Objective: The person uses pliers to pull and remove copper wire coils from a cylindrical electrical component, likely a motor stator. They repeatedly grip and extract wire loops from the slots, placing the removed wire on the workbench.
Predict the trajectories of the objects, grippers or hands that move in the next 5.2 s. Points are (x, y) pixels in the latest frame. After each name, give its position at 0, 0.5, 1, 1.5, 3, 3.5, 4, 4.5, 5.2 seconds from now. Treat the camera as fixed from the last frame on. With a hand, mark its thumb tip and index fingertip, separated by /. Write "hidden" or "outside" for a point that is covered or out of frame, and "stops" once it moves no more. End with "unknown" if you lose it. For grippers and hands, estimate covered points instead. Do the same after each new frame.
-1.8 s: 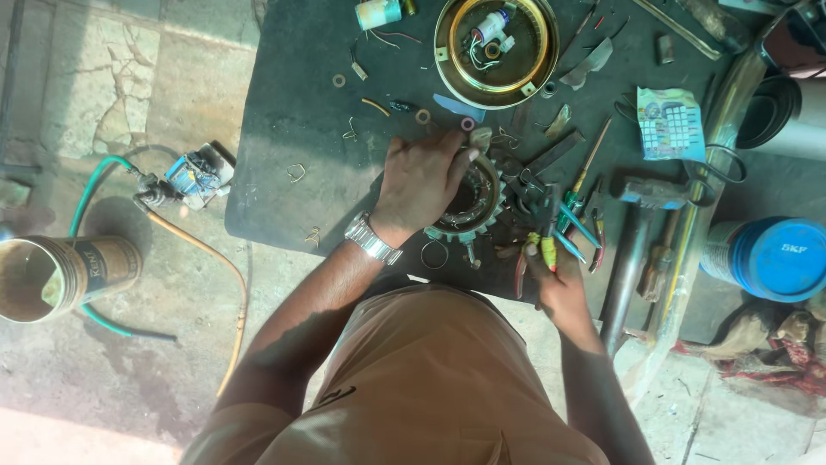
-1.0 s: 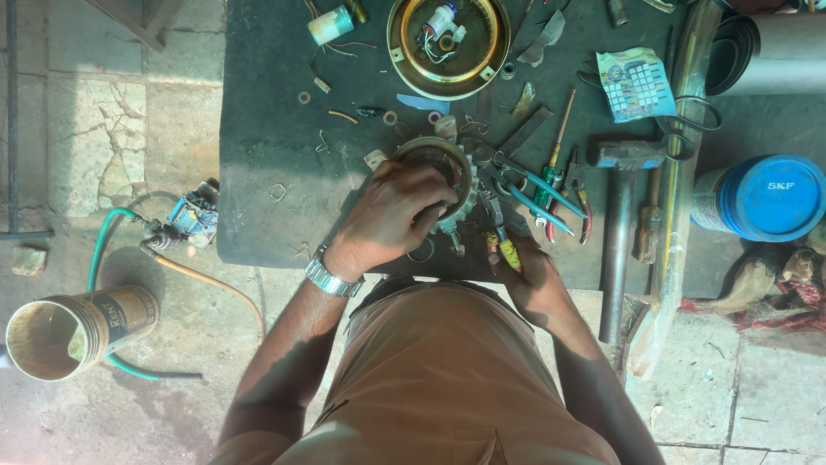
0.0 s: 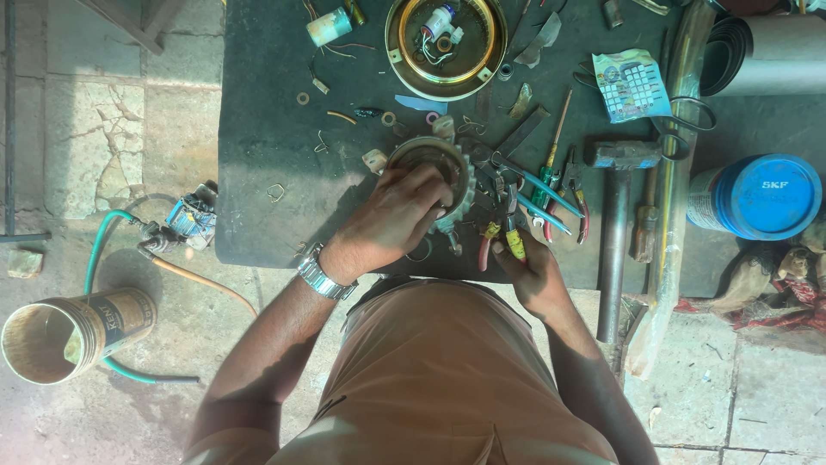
pliers with yellow and red handles: (503, 229) (507, 231) (508, 232) (524, 225) (545, 157) stops
left hand: (437, 214)/(446, 203) (445, 179)/(465, 163) (455, 178)/(468, 164) (453, 175)/(470, 158) (413, 166)/(409, 153) (406, 151)/(409, 141) (403, 151)/(405, 139) (406, 149)/(396, 130) (417, 155)/(397, 120)
right hand: (497, 247)/(492, 231) (499, 245)/(496, 238) (498, 246)/(496, 250) (513, 244)/(522, 232) (526, 188)/(522, 185) (468, 154)/(441, 135) (447, 142)/(437, 145) (452, 148)/(433, 147) (447, 151)/(432, 132)

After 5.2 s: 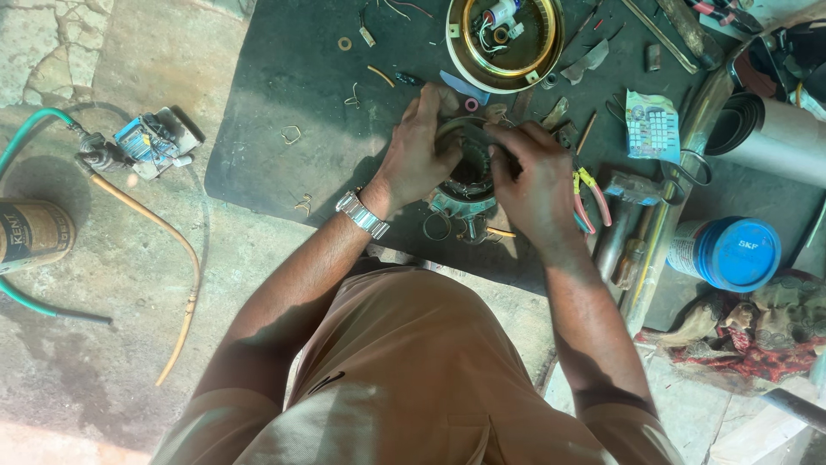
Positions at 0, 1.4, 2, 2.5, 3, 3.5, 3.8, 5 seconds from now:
flat steel blade: hidden (482, 145) (477, 147) (472, 145) (475, 146) (469, 145) (468, 147) (538, 158)
left hand: (454, 145)/(449, 104) (454, 146)/(448, 105) (453, 147)/(448, 106) (454, 147)/(450, 105) (453, 152)/(451, 111) (452, 153)/(452, 107) (451, 153)/(453, 110) (455, 159)/(459, 147)
right hand: (496, 150)/(490, 128) (506, 162)/(495, 148) (488, 154)/(494, 139) (483, 156)/(487, 139) (488, 152)/(490, 143) (483, 152)/(481, 142) (479, 151)/(477, 140) (559, 160)/(566, 153)

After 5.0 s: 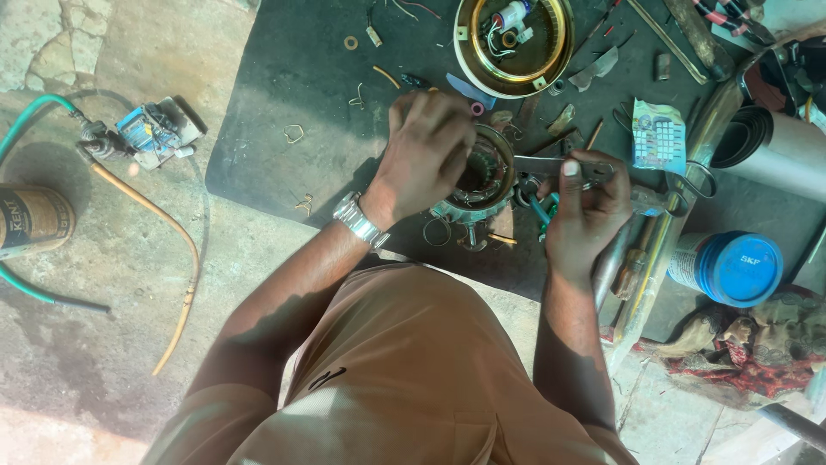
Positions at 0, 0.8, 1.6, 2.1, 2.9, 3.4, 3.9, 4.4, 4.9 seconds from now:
flat steel blade: (545, 159) (550, 182) (535, 198) (522, 197) (521, 200) (518, 199) (514, 208) (515, 198) (515, 205)
left hand: (459, 155)/(465, 144) (474, 208)/(481, 209) (467, 223)/(491, 203) (467, 223)/(485, 202) (480, 228)/(401, 126) stops
right hand: (566, 163)/(574, 156) (562, 173)/(566, 168) (531, 198)/(555, 186) (526, 200)/(547, 195) (520, 198)/(526, 187) (508, 200)/(501, 178) (501, 204)/(500, 188) (502, 198)/(500, 181) (501, 205)/(500, 192)

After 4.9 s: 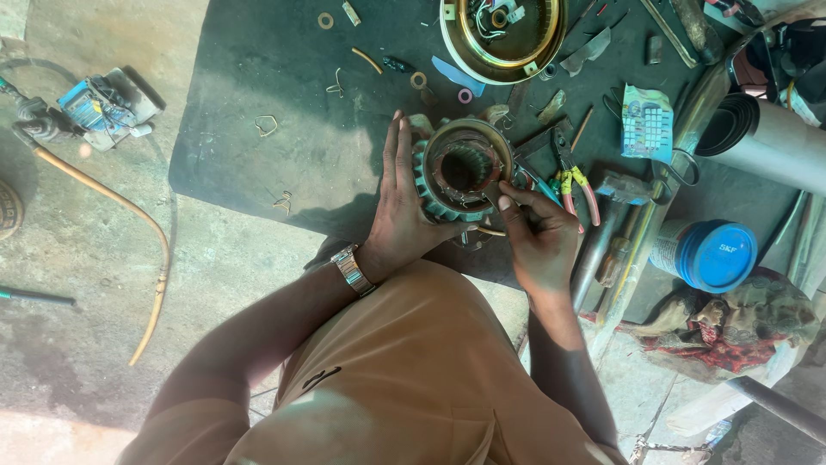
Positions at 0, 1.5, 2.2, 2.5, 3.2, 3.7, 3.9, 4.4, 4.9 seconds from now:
left hand: (473, 226)/(399, 118) (471, 232)/(436, 126) stops

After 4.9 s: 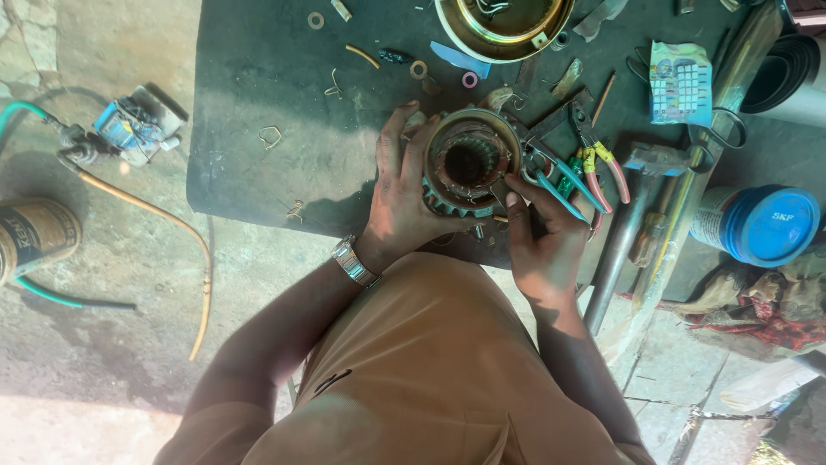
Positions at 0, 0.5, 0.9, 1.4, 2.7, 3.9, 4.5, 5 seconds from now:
finned cylindrical motor stator: (470, 161) (465, 162) (464, 163) (456, 174) (478, 155) (472, 164) (472, 160) (474, 168)
flat steel blade: (519, 205) (517, 202) (518, 203) (511, 208) (551, 213) hidden (706, 191) (716, 183)
left hand: (480, 223)/(435, 120) (477, 224)/(430, 114) (474, 222)/(430, 118) (467, 232)/(424, 126) (485, 181)/(491, 169) (475, 169)/(476, 169) (458, 169)/(478, 164) (467, 180)/(480, 176)
right hand: (512, 201)/(511, 184) (510, 196)/(508, 176) (503, 196)/(502, 175) (496, 200)/(498, 176) (542, 217)/(544, 192) (589, 203)/(596, 172) (697, 213)/(726, 182) (696, 210)/(733, 176)

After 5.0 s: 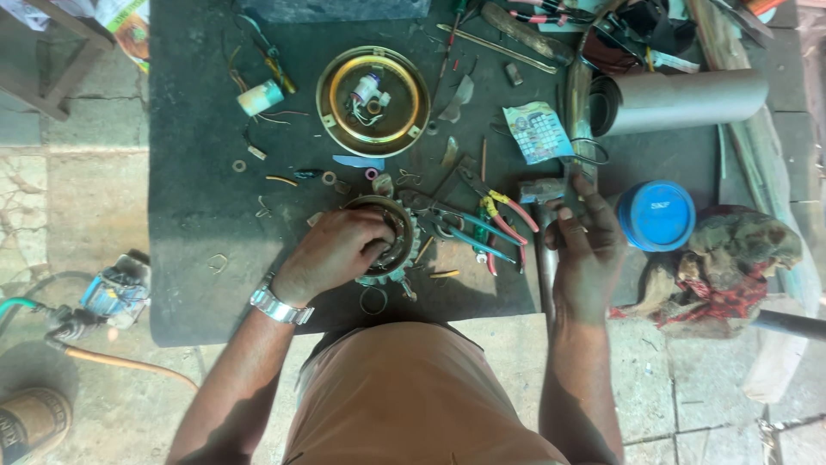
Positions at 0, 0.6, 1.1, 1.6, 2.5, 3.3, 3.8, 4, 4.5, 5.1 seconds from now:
flat steel blade: (567, 189) (569, 186) (561, 189) (560, 186) (555, 198) (455, 233) (453, 240) stops
right hand: (562, 213)/(576, 179) (561, 212)/(582, 172) (550, 215)/(571, 176) (550, 212)/(569, 176) (543, 219)/(562, 180) (465, 243)/(457, 220) (462, 248)/(455, 229) (462, 247)/(453, 230) (466, 247)/(460, 230) (467, 249)/(461, 233)

